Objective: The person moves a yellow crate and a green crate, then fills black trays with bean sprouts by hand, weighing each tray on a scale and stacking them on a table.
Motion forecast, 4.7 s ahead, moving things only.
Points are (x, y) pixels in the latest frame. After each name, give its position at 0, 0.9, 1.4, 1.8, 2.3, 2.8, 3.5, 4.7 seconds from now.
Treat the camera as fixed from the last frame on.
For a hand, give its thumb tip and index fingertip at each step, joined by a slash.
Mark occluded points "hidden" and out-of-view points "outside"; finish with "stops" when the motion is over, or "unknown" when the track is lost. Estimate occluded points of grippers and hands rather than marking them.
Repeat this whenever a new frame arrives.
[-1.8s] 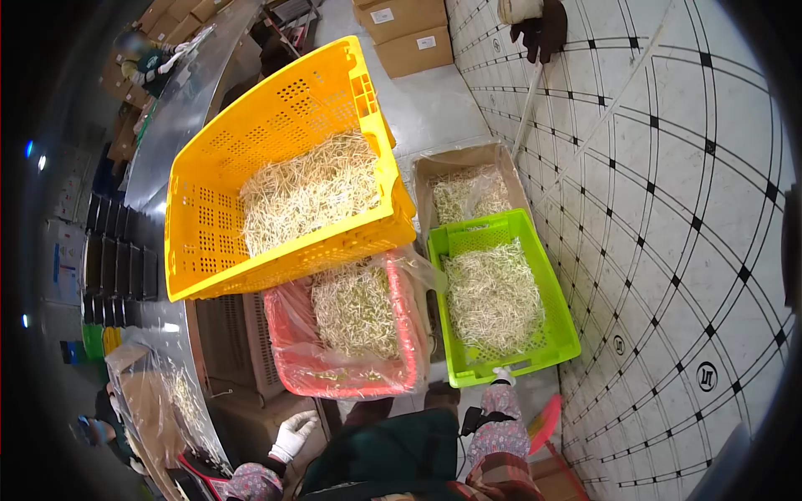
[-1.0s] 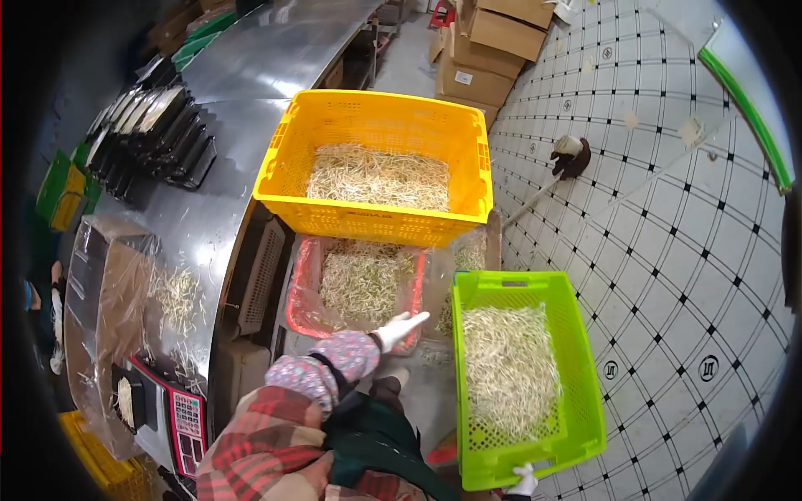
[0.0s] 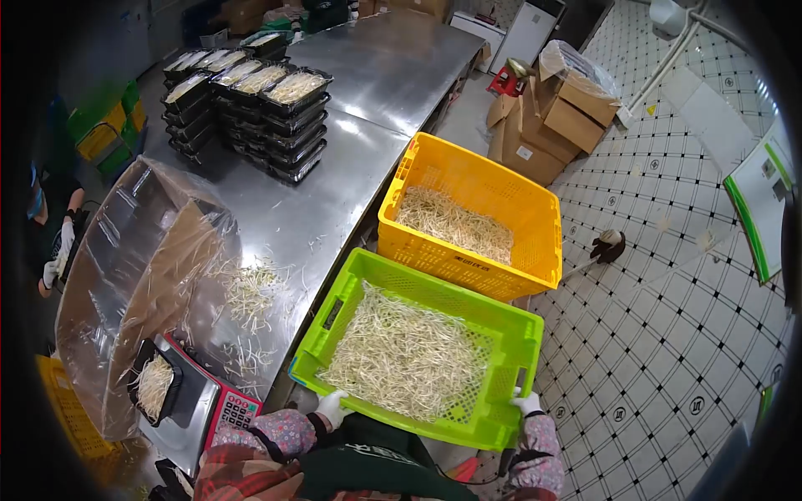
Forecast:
green crate of bean sprouts: (417, 351) (394, 350) (392, 357) (385, 355) (409, 346) (431, 335) (486, 305) (517, 305)
yellow crate of bean sprouts: (469, 219) (466, 231) (528, 287) (529, 334) (522, 346) (523, 336) stops
left hand: (345, 396)/(334, 386) (343, 396)/(338, 392) (334, 395)/(328, 390) (327, 396)/(326, 391) (365, 394)/(365, 392) (356, 359)/(342, 358) (405, 279)/(399, 281) (436, 269)/(430, 281)
right hand: (509, 403)/(511, 392) (547, 279)/(546, 272) (554, 367)/(559, 358) (518, 391)/(522, 390) (517, 384)/(513, 391) (523, 386)/(510, 392) (560, 375)/(559, 379) (575, 364)/(572, 372)

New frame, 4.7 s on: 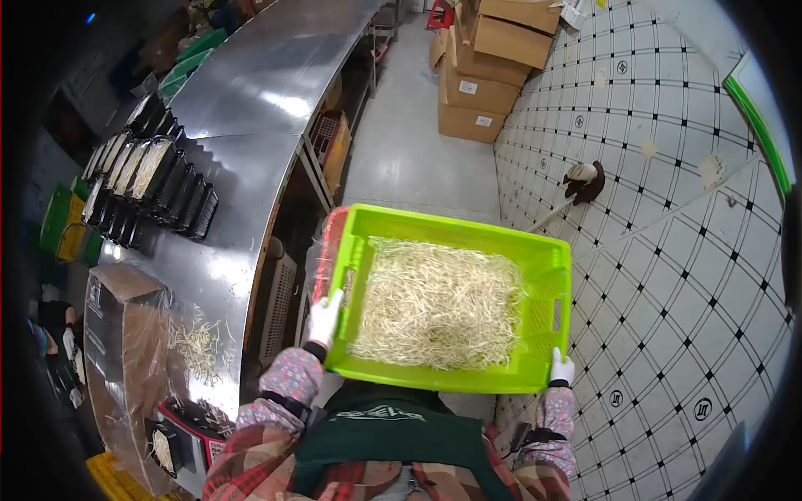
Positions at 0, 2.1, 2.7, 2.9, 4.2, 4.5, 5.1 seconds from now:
green crate of bean sprouts: (451, 303) (377, 297) (423, 298) (396, 305) (409, 285) (356, 296) (336, 298)
left hand: (333, 293)/(334, 305) (271, 302)/(275, 315) (317, 285)/(316, 289) (299, 273)/(304, 271) (312, 289)/(311, 290) (285, 298)/(282, 302) (281, 314)/(280, 315)
right hand: (550, 350)/(549, 357) (497, 317)/(498, 317) (544, 338)/(545, 344) (525, 346)/(536, 351) (534, 331)/(532, 331) (459, 297)/(466, 289) (426, 286)/(436, 272)

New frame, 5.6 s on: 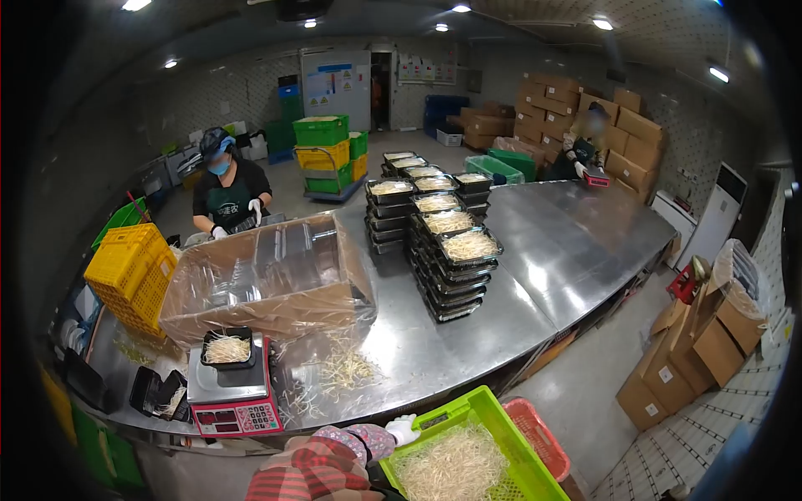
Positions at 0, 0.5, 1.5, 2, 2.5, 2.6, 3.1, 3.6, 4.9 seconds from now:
green crate of bean sprouts: (466, 457) (447, 458) stops
left hand: (420, 434)/(414, 417) (448, 375)/(452, 355) unknown
right hand: (548, 497)/(563, 494) (611, 494)/(634, 489) (703, 411)/(760, 354) (260, 374)/(265, 383) (180, 336)/(185, 313) (200, 321)/(199, 296) (150, 301)/(147, 287) (181, 344)/(183, 321) (168, 382)/(176, 371)

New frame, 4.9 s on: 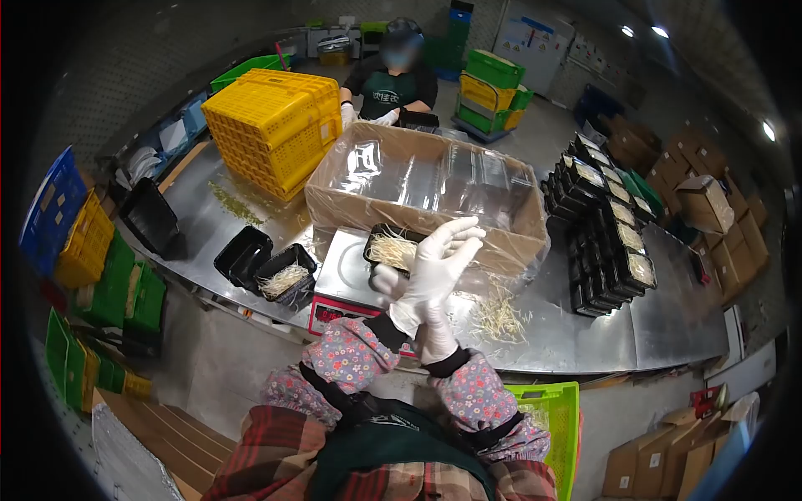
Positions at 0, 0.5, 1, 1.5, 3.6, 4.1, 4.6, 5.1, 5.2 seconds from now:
left hand: (471, 237)/(473, 220) (450, 264)/(464, 257) (493, 336)/(495, 314) (460, 454)/(485, 451) unknown
right hand: (413, 303)/(388, 276) (523, 277)/(473, 251) (562, 258)/(555, 232) (657, 323)/(697, 213) unknown

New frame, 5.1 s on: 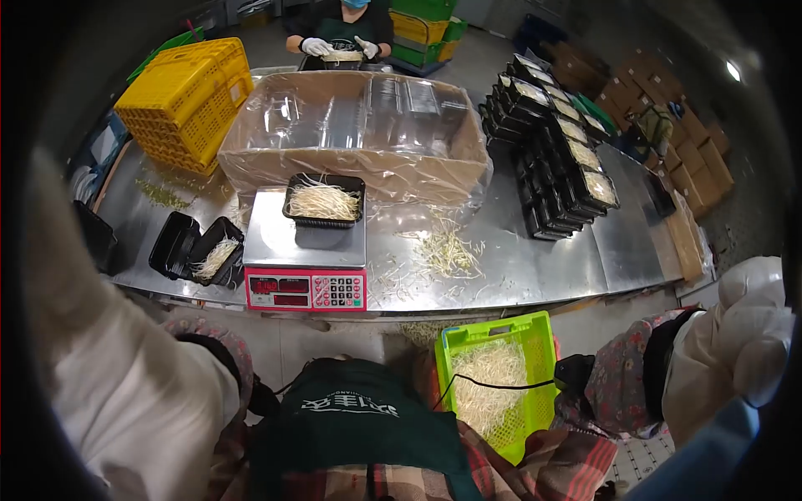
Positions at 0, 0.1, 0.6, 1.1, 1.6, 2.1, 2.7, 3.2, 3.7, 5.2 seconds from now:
green crate of bean sprouts: (496, 381) (496, 381) (496, 381) (496, 381) (496, 381) (496, 381) (496, 381) (549, 417) (491, 399) (491, 399)
right hand: outside/(772, 301) outside/(776, 289) outside/(777, 251) unknown

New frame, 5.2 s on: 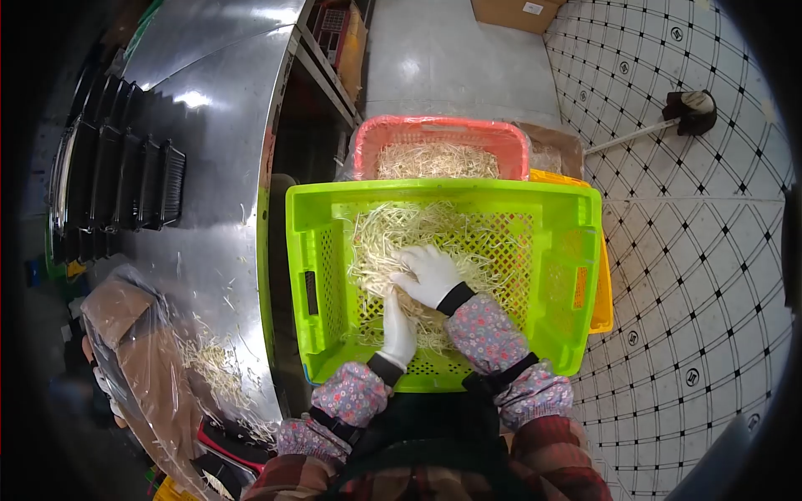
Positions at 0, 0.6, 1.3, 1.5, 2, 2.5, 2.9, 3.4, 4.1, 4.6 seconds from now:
black tray with a few sprouts: outside outside outside outside outside outside outside outside (291, 500) (231, 498)
handful of bean sprouts: hidden hidden hidden hidden hidden (455, 251) (441, 261) (456, 301) (400, 293) (251, 410)
left hand: (393, 288)/(400, 283) (411, 298)/(428, 252) (394, 329)/(416, 306) (422, 330)/(453, 297) (415, 298)/(417, 295) (393, 328)/(396, 314) (377, 387)/(374, 369) (306, 470)/(297, 455) outside outside
right hand: (398, 276)/(402, 249) (458, 302)/(451, 253) (498, 293)/(503, 251) (486, 290)/(500, 235) (431, 323)/(452, 270) (455, 290)/(468, 241) (461, 284)/(465, 248) (464, 313)/(469, 270) (418, 317)/(427, 281) (279, 432)/(242, 394)

